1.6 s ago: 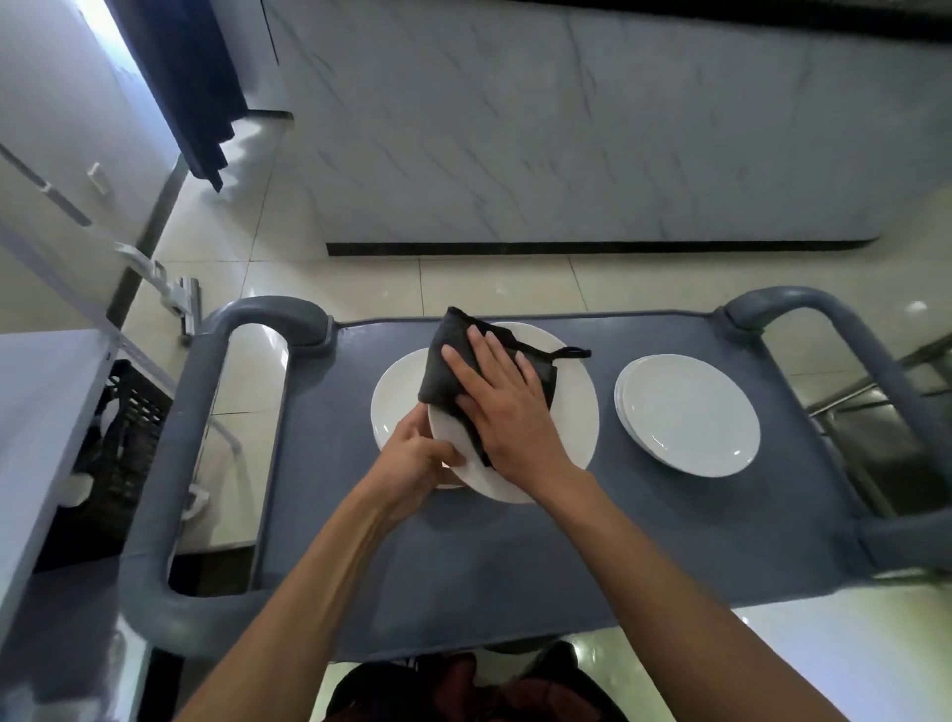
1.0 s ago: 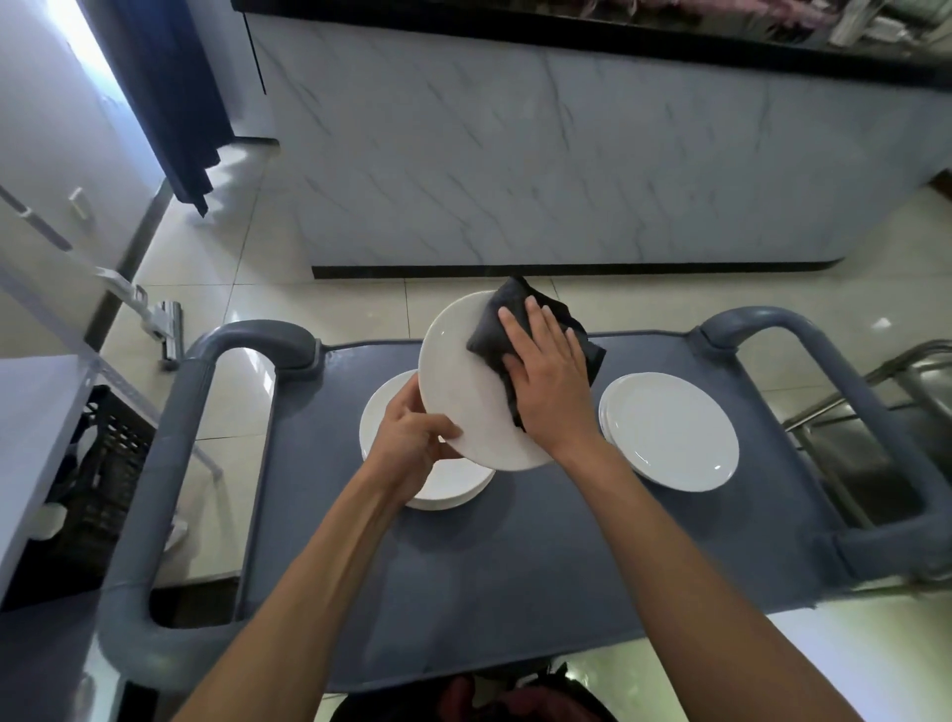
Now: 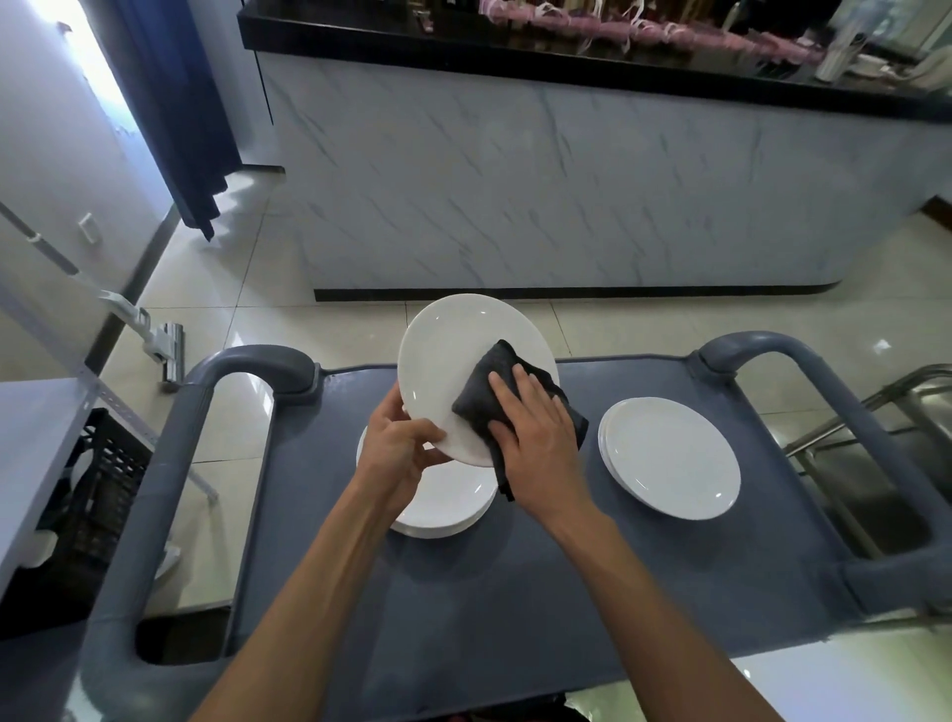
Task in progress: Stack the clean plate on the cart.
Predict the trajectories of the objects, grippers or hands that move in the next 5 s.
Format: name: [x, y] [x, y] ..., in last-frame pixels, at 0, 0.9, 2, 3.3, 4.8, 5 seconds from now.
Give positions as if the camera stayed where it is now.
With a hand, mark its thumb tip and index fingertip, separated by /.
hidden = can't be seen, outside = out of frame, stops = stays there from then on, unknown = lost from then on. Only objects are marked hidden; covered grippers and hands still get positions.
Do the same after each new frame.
white plate: [478, 381] [502, 401] [522, 432] [495, 394] [498, 404] [507, 421]
dark gray cloth: [516, 406] [534, 366] [500, 404] [526, 413] [568, 389] [566, 382]
left hand: [445, 440]/[446, 384] [458, 459]/[471, 402] [460, 477]/[477, 406] [456, 457]/[459, 396] [438, 460]/[458, 399] [439, 461]/[475, 400]
right hand: [497, 421]/[494, 374] [514, 375]/[512, 329] [477, 429]/[463, 382] [501, 424]/[507, 379] [559, 381]/[595, 333] [561, 382]/[584, 327]

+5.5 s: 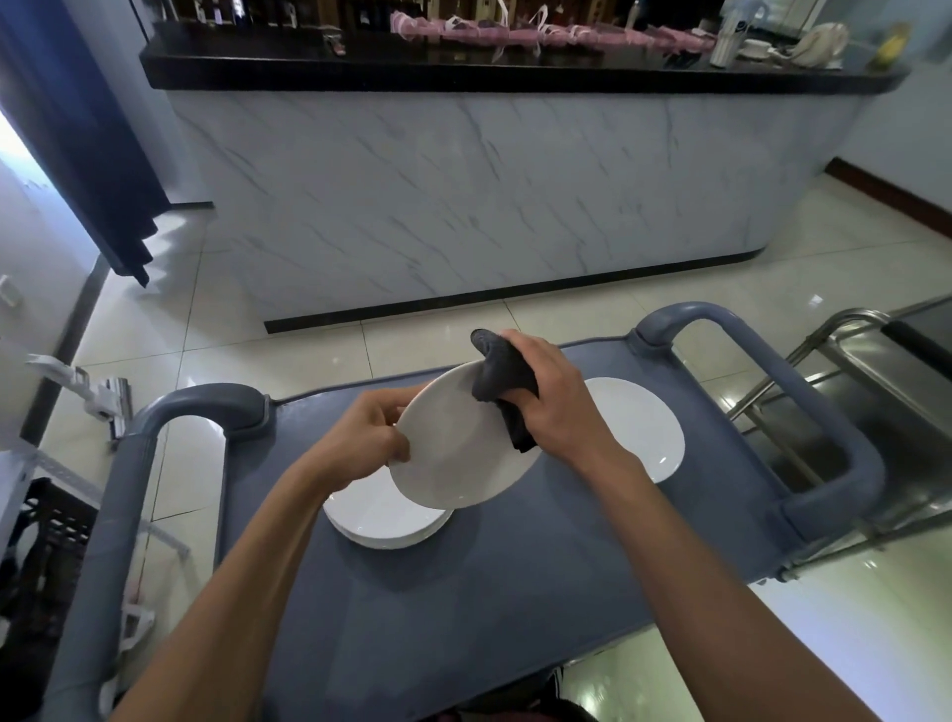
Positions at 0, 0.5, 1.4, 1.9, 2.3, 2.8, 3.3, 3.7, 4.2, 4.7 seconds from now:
white plate: [467, 435] [522, 426] [562, 391] [546, 390] [541, 389] [556, 375] [570, 372] [586, 369] [614, 385] [621, 400]
dark gray cloth: [506, 378] [569, 399] [590, 390] [603, 412] [599, 399] [601, 402] [609, 390] [623, 377] [623, 355] [609, 346]
left hand: [405, 458]/[463, 399] [457, 439]/[516, 400] [530, 397]/[529, 399] [524, 400]/[527, 397] [530, 408]/[527, 396] [543, 407]/[541, 389] [562, 411]/[554, 391] [584, 416]/[570, 388] [618, 423]/[591, 411] [614, 431]/[611, 412]
right hand: [505, 385]/[503, 334] [578, 413]/[575, 372] [607, 398]/[607, 367] [610, 414]/[603, 381] [599, 403]/[597, 356] [596, 413]/[581, 372] [614, 398]/[610, 358] [625, 377]/[628, 338] [628, 350]/[625, 314] [608, 350]/[589, 314]

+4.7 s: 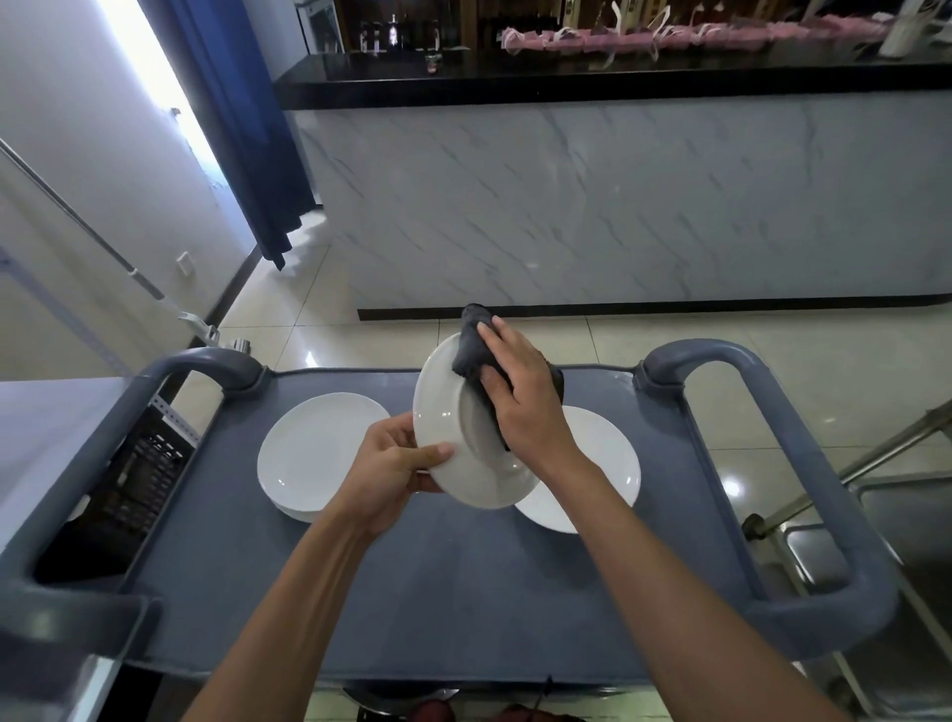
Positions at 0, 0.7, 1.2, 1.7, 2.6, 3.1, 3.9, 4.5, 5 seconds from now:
white plate: [476, 420] [477, 430] [472, 409] [450, 391] [378, 361] [356, 371] [322, 408] [316, 390] [294, 363]
dark gray cloth: [494, 363] [473, 378] [489, 390] [477, 408] [452, 368] [426, 334] [340, 357] [366, 348] [385, 367]
left hand: [454, 450]/[464, 430] [461, 451]/[464, 429] [446, 439]/[452, 419] [424, 420]/[430, 400] [348, 394]/[367, 377] [336, 401]/[346, 383] [305, 419]/[323, 403] [291, 405]/[313, 387] [272, 393]/[289, 374]
right hand: [485, 366]/[481, 326] [466, 389]/[458, 346] [480, 407]/[472, 364] [464, 434]/[457, 389] [443, 369]/[463, 333] [422, 337]/[431, 295] [313, 362]/[336, 323] [334, 362]/[374, 306] [369, 379]/[404, 335]

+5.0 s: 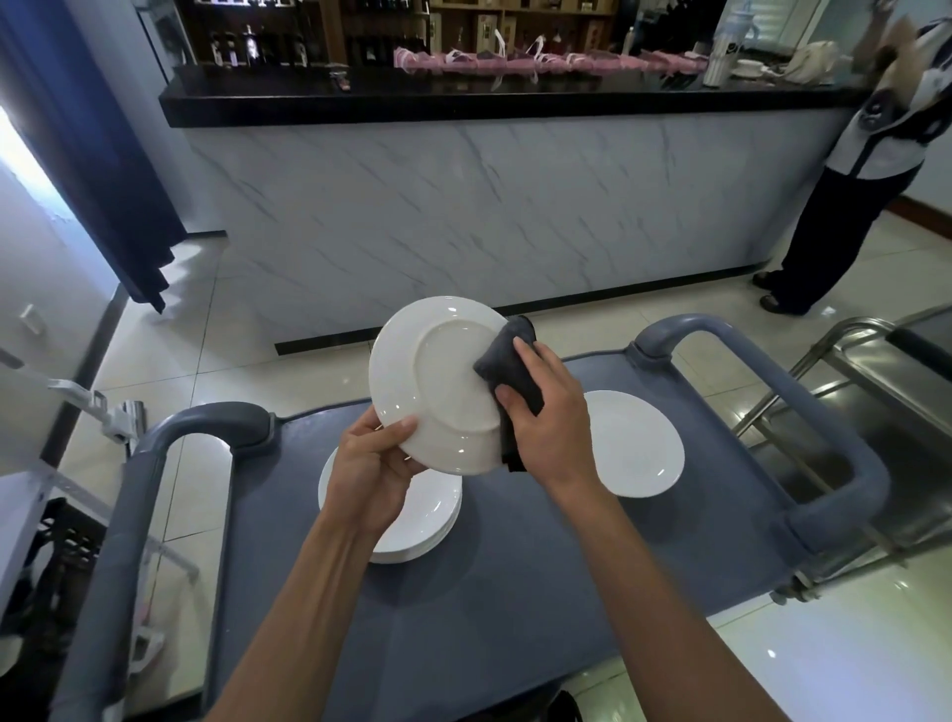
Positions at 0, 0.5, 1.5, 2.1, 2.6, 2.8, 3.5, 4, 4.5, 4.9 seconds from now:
white plate: [446, 384] [452, 372] [579, 371] [622, 412] [617, 434] stops
dark gray cloth: [510, 375] [504, 403] [678, 401] [738, 417] [734, 435] [727, 440] [678, 435] [539, 433] [417, 420] [381, 458]
left hand: [417, 421]/[425, 399] [428, 405]/[431, 383] [565, 398]/[579, 403] [622, 449]/[642, 423] [622, 489]/[640, 456] [620, 497]/[637, 466] [595, 472]/[588, 477] [457, 479]/[455, 470] [333, 498]/[324, 487] [332, 499]/[322, 498]
right hand: [501, 389]/[518, 342] [501, 425]/[511, 376] [675, 413]/[684, 370] [737, 428]/[744, 388] [736, 444]/[740, 405] [727, 450]/[730, 412] [680, 446]/[681, 406] [540, 447]/[536, 405] [421, 434]/[412, 396] [388, 476]/[372, 442]

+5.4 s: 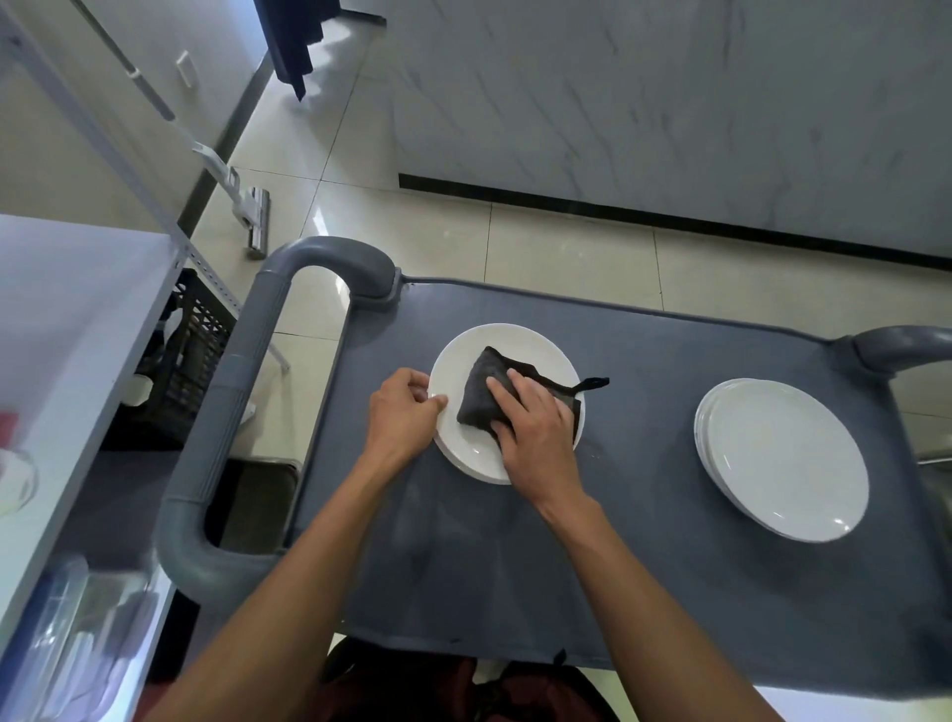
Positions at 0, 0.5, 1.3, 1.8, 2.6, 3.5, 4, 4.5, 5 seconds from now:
white plate: [504, 400] [508, 400] [545, 425] [676, 397] [849, 372] [845, 364] [810, 363] [847, 356] [861, 403]
dark gray cloth: [510, 397] [516, 402] [545, 425] [673, 381] [878, 305] [822, 385] [809, 403] [858, 380] [884, 369]
left hand: [440, 396]/[431, 387] [459, 432]/[442, 392] [495, 475]/[509, 399] [603, 446]/[640, 372] [784, 428]/[806, 340] [784, 445]/[787, 353] [738, 438]/[752, 362] [770, 431]/[787, 358] [800, 476]/[792, 395]
right hand: [498, 427]/[496, 382] [508, 427]/[500, 382] [532, 448]/[518, 401] [646, 405]/[630, 348] [848, 325]/[841, 260] [794, 401]/[819, 327] [783, 418]/[805, 352] [852, 391]/[909, 332] [883, 379]/[945, 327]

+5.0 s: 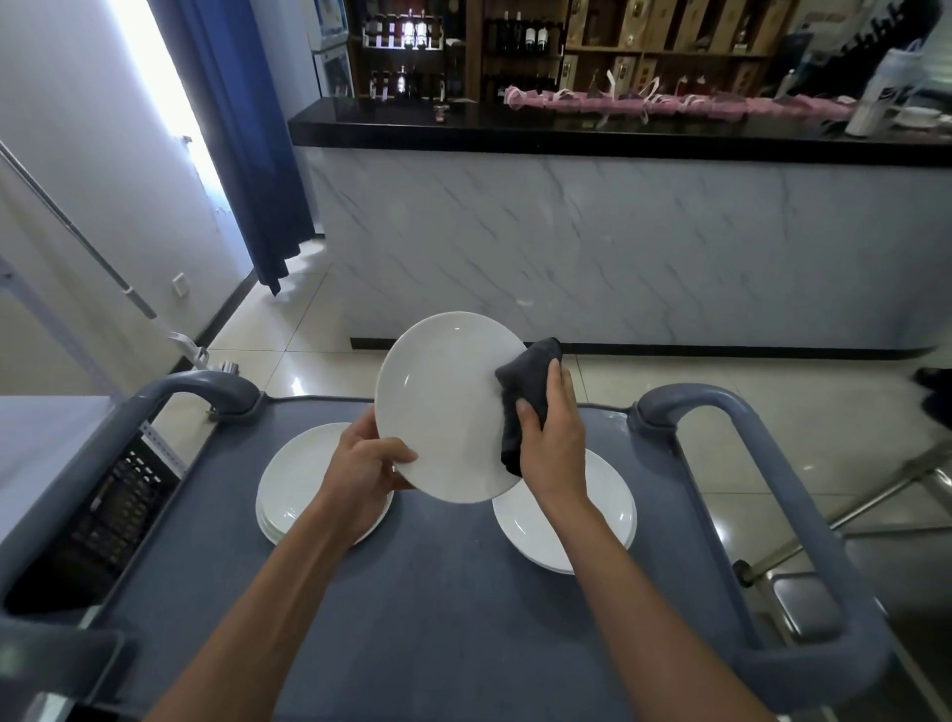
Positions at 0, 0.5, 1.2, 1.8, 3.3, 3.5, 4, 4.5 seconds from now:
white plate: [455, 406] [474, 434] [491, 454] [482, 459] [402, 388] [391, 378] [391, 378] [382, 378]
dark gray cloth: [528, 395] [523, 376] [482, 383] [455, 406] [441, 421] [429, 421] [397, 424] [436, 418]
left hand: [412, 460]/[424, 410] [425, 479]/[442, 433] [439, 490]/[455, 430] [425, 500]/[438, 435] [368, 443]/[373, 396] [356, 429]/[359, 385] [356, 404]/[359, 378] [351, 410]/[352, 378]
right hand: [525, 401]/[557, 361] [524, 387]/[548, 343] [459, 403]/[461, 350] [436, 438]/[424, 384] [415, 437]/[427, 390] [408, 441]/[415, 396] [362, 440]/[379, 396] [425, 430]/[446, 391]

